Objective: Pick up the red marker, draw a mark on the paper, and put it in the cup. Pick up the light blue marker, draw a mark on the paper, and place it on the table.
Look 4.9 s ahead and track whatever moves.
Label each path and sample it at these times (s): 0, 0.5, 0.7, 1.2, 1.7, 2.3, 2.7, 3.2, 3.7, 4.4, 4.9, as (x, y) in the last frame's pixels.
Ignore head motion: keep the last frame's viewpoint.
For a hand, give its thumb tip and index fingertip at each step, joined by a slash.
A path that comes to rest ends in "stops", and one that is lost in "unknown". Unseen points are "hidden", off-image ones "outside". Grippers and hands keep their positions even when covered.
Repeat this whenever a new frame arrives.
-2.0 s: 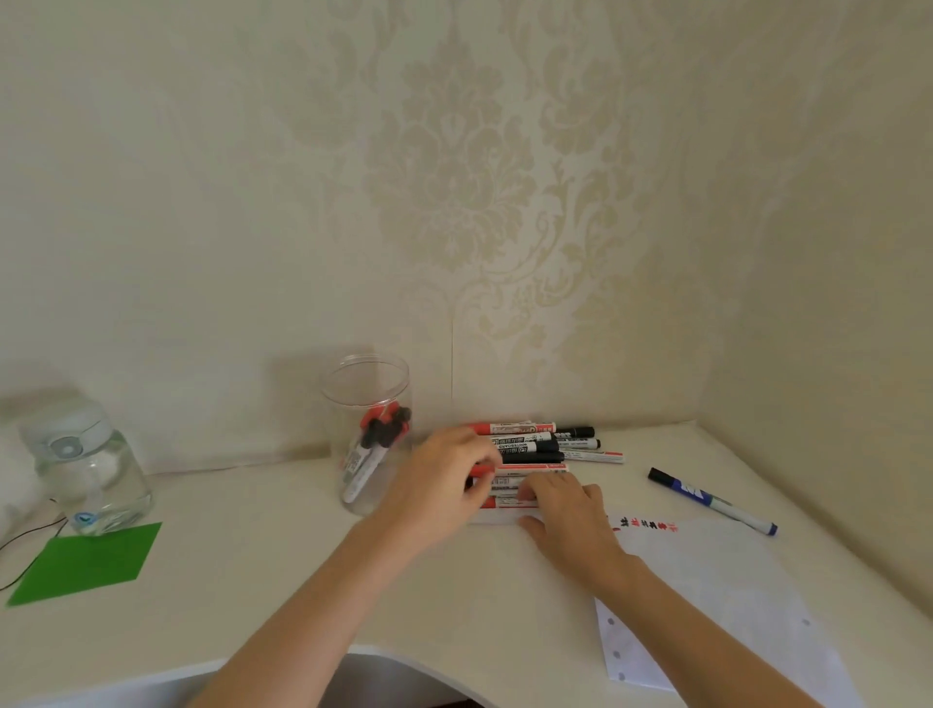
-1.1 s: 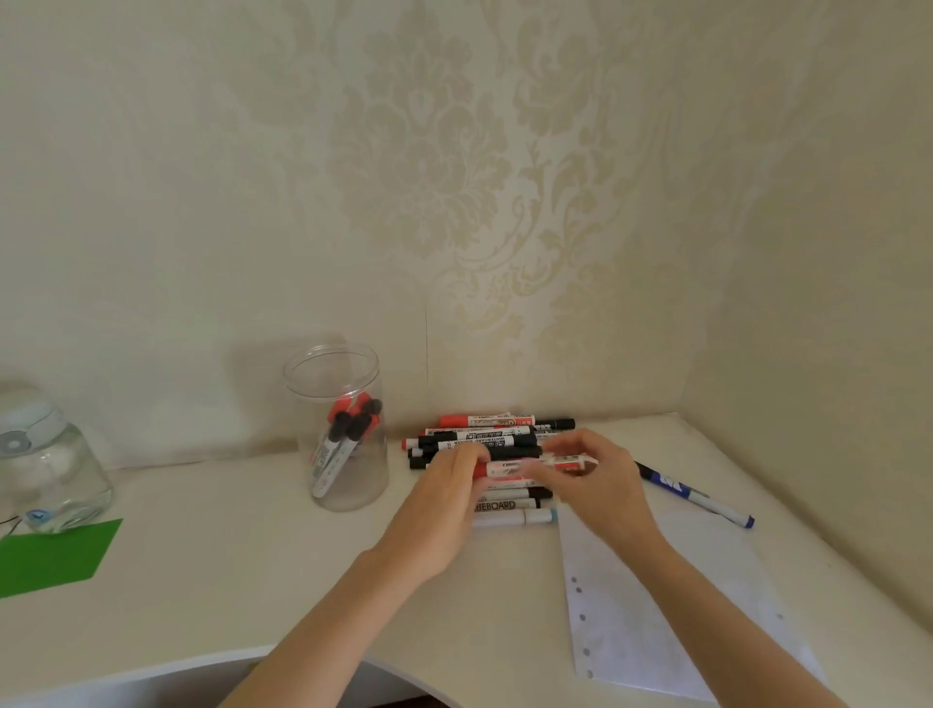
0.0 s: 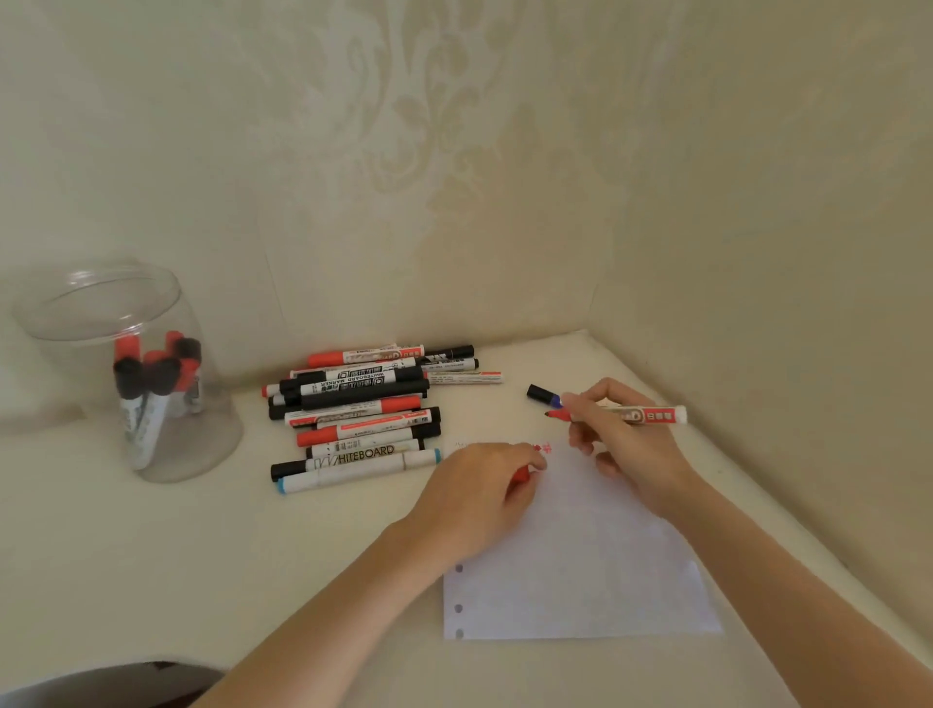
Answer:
red-capped whiteboard marker: (618, 415) (622, 415) (619, 414) (615, 414) (617, 415) (631, 408) (600, 404) (480, 418) (424, 429) outside (122, 318)
white marker with light blue ends: (360, 470) (360, 470) (360, 470) (360, 470) (360, 470) (360, 470) (360, 470) (360, 470) (360, 470) (355, 475) (366, 452)
left hand: (534, 467)/(549, 461) (558, 477)/(568, 451) (557, 477)/(567, 451) (554, 477)/(564, 453) (556, 476)/(565, 452) (533, 456)/(530, 466) (473, 437)/(481, 428) (399, 433)/(409, 419) (359, 446)/(360, 427) outside (112, 291)/(119, 282)
right hand: (567, 393)/(577, 417) (575, 408)/(598, 429) (574, 416)/(596, 432) (577, 421)/(598, 434) (578, 419)/(598, 436) (584, 385)/(597, 416) (573, 377)/(570, 406) (463, 392)/(482, 422) (401, 413)/(407, 426) (340, 472)/(340, 445) (358, 452)/(359, 432)

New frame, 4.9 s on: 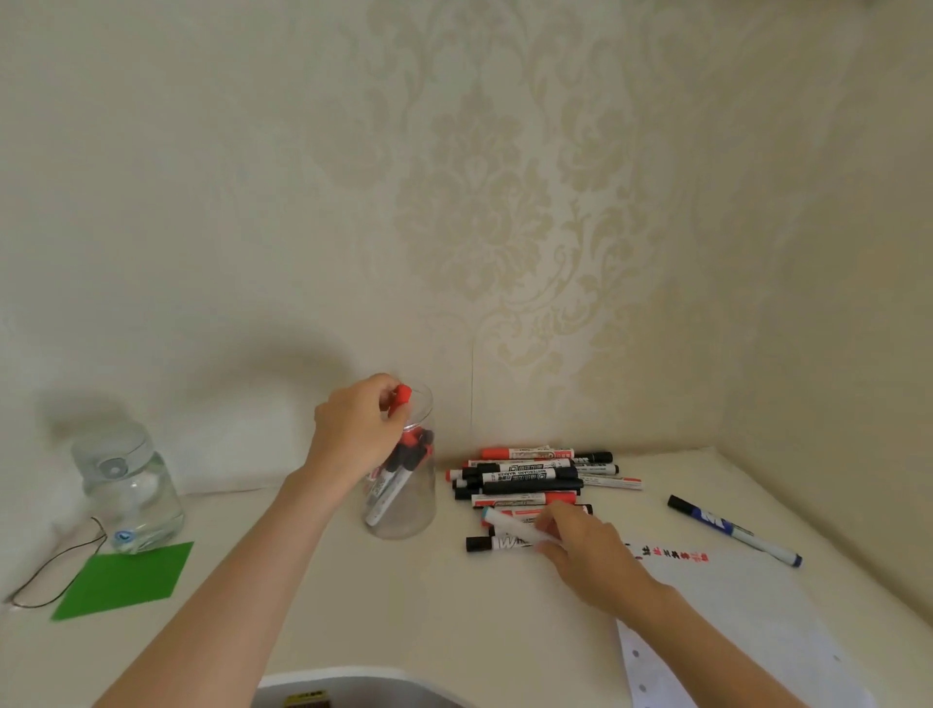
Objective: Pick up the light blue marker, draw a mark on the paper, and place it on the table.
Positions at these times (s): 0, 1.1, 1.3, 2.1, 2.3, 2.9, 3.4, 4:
red-capped whiteboard marker: (399, 416) (386, 456) stops
white marker with light blue ends: (536, 536) (700, 548) (707, 562) (783, 551) (778, 528) (792, 527) (782, 527) (783, 529)
left hand: (407, 400)/(407, 393) (676, 568)/(670, 552) (673, 577)/(674, 562) (684, 588)/(659, 528) (681, 576)/(678, 559) (684, 584)/(691, 580) stops
right hand: (536, 535)/(533, 518) (660, 529)/(681, 554) (664, 536)/(685, 567) (740, 528)/(762, 555) (736, 500)/(720, 524) (737, 526)/(762, 547) (735, 534)/(761, 551) (737, 537)/(762, 552)

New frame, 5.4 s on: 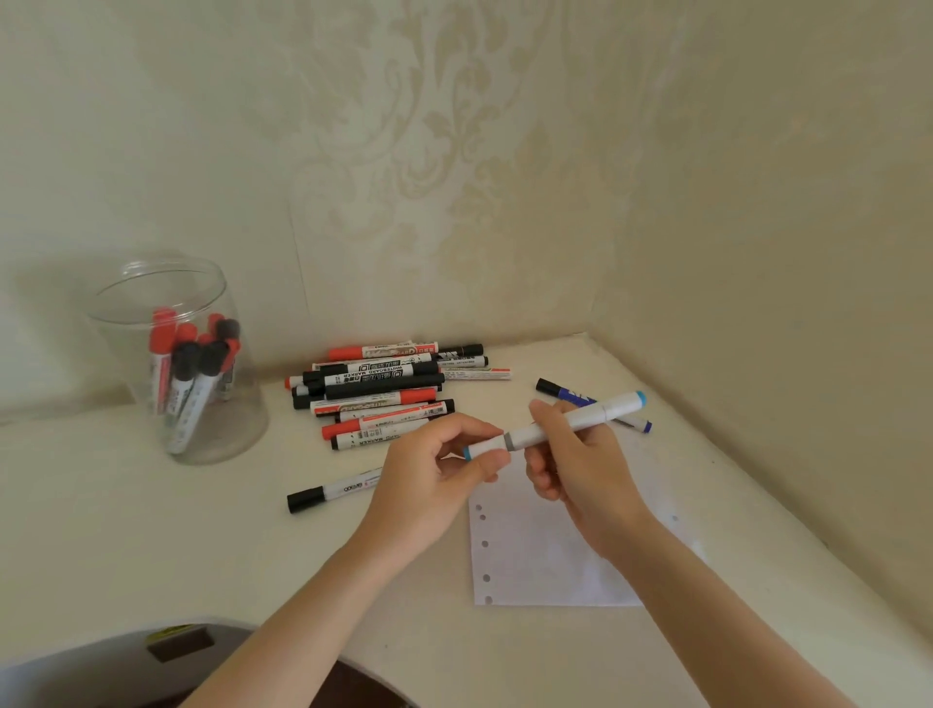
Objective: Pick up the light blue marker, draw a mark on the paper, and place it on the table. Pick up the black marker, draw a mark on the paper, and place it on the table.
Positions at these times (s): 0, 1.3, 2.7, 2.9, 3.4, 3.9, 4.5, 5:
white marker with light blue ends: (557, 426) (584, 384) (576, 393) stops
long black-capped whiteboard marker: (357, 485) (362, 481) (545, 451) (549, 456) (630, 431) (637, 407) stops
dark blue marker with black cap: (592, 406) (589, 408) (610, 370) stops
left hand: (503, 454)/(501, 435) (456, 457)/(461, 427) (513, 463)/(498, 476) (517, 471)/(512, 474) (500, 467)/(494, 431) (550, 467)/(555, 463) stops
right hand: (530, 403)/(536, 438) (563, 379)/(581, 393) (508, 434)/(526, 456) (509, 438)/(527, 455) (599, 399)/(564, 415) (583, 408)/(599, 419) (592, 413)/(617, 426) (597, 416)/(616, 426)

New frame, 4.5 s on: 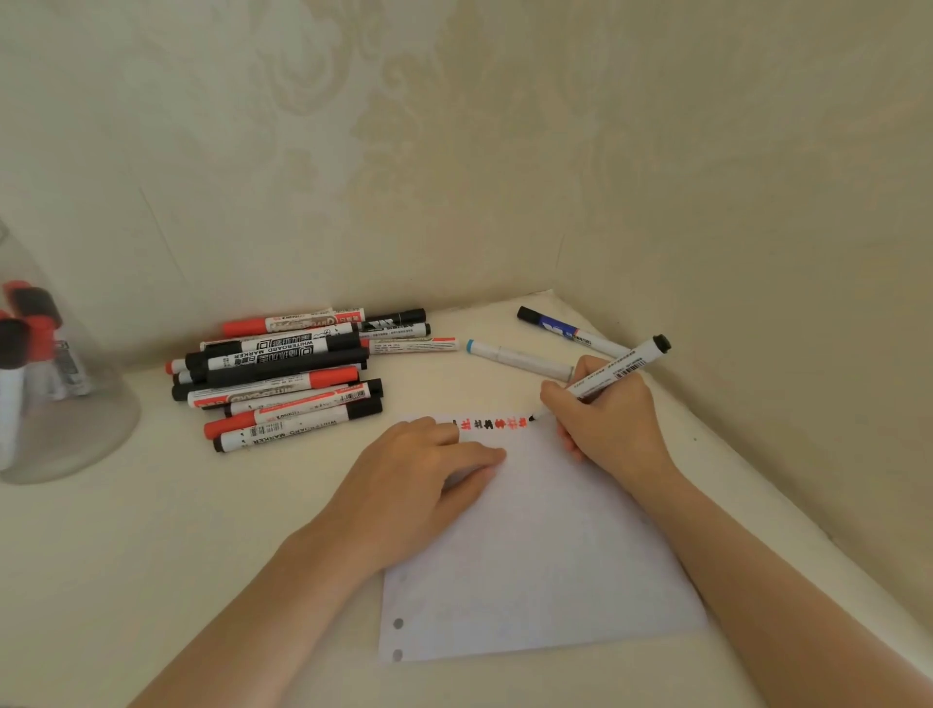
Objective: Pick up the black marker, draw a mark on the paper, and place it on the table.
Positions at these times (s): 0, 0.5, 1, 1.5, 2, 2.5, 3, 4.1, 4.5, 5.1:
long black-capped whiteboard marker: (605, 377) (606, 375) (607, 373) (608, 355) (430, 387) (381, 390) (326, 404) outside outside (24, 300)
black-capped whiteboard marker: (299, 425) (299, 425) (299, 425) (299, 425) hidden hidden hidden (307, 428) (302, 388) (458, 412)
left hand: (496, 461)/(510, 452) (496, 462)/(509, 453) (482, 458)/(497, 445) (405, 422)/(408, 378) (271, 449)/(286, 412) (208, 436)/(199, 405) (171, 424)/(158, 394) outside outside (410, 428)/(414, 421)
right hand: (552, 390)/(580, 406) (557, 393)/(580, 406) (560, 392)/(580, 407) (547, 331)/(550, 362) (347, 373)/(360, 414) (274, 381)/(269, 414) (208, 381)/(234, 417) (281, 431)/(289, 398) (279, 381)/(291, 378) (394, 374)/(422, 421)

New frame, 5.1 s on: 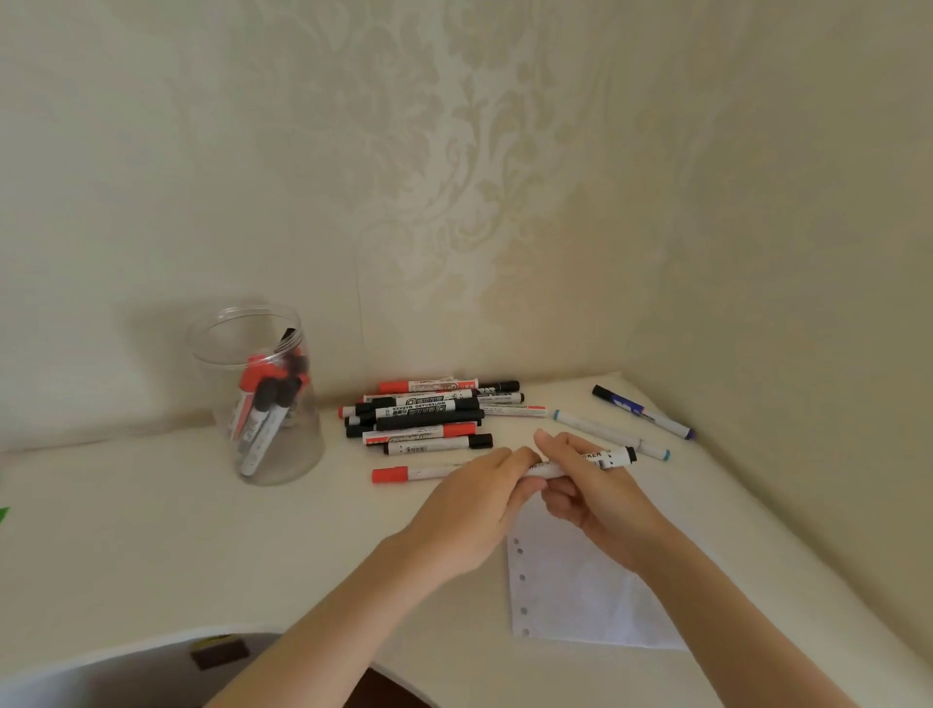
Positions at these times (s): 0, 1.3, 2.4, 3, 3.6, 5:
black-capped whiteboard marker: (569, 466) (685, 452) (679, 455) (678, 454) (683, 459) (610, 501)
left hand: (540, 473)/(536, 469) (605, 505)/(628, 493) (606, 495)/(631, 474) (607, 496)/(632, 475) (550, 477)/(573, 462) (558, 496)/(563, 486)
right hand: (532, 435)/(550, 469) (640, 429)/(666, 468) (639, 462)/(661, 473) (640, 460)/(662, 471) (660, 421)/(644, 455) (579, 481)/(598, 496)

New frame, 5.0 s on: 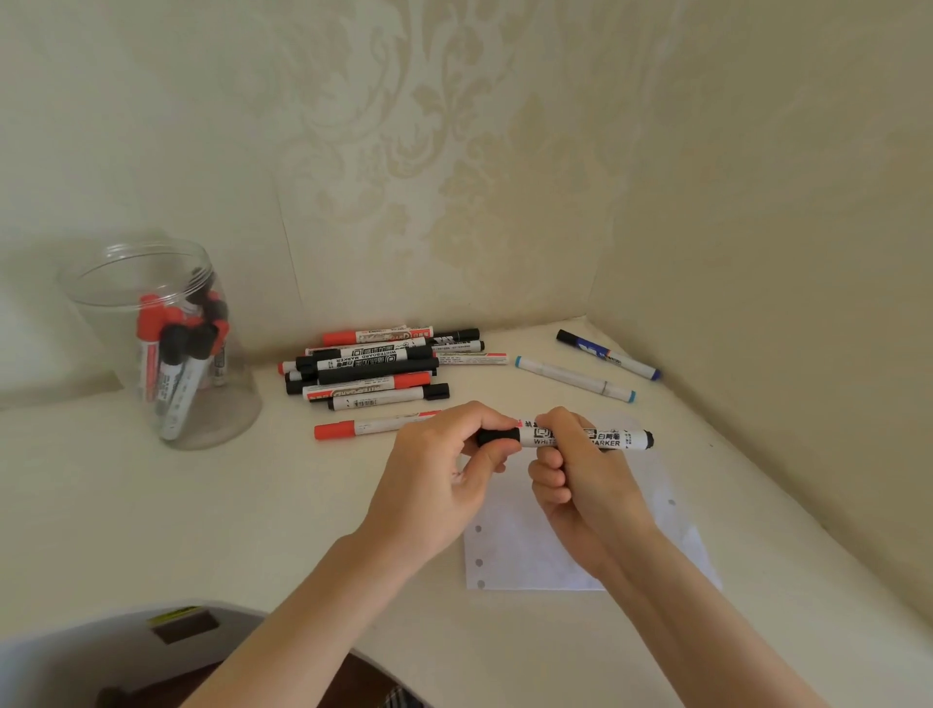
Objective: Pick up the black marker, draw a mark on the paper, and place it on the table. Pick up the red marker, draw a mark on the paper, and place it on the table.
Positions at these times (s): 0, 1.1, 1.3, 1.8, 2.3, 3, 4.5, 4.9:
black-capped whiteboard marker: (564, 438) (572, 384) stops
slim red-capped marker: (379, 425) (384, 427) (410, 392) (538, 418) (580, 426) (640, 387) (647, 393) (649, 392)
left hand: (509, 437)/(514, 426) (367, 444)/(364, 422) (390, 401)/(394, 401) (513, 428)/(517, 439) (562, 432)/(560, 442) (593, 444)/(602, 439) (589, 439)/(605, 422) (588, 438)/(603, 423)
right hand: (533, 421)/(552, 435) (574, 393)/(576, 374) (511, 388)/(514, 393) (506, 399)/(535, 425) (554, 407)/(586, 432) (584, 393)/(598, 409) (603, 405)/(618, 420) (604, 401)/(617, 419)

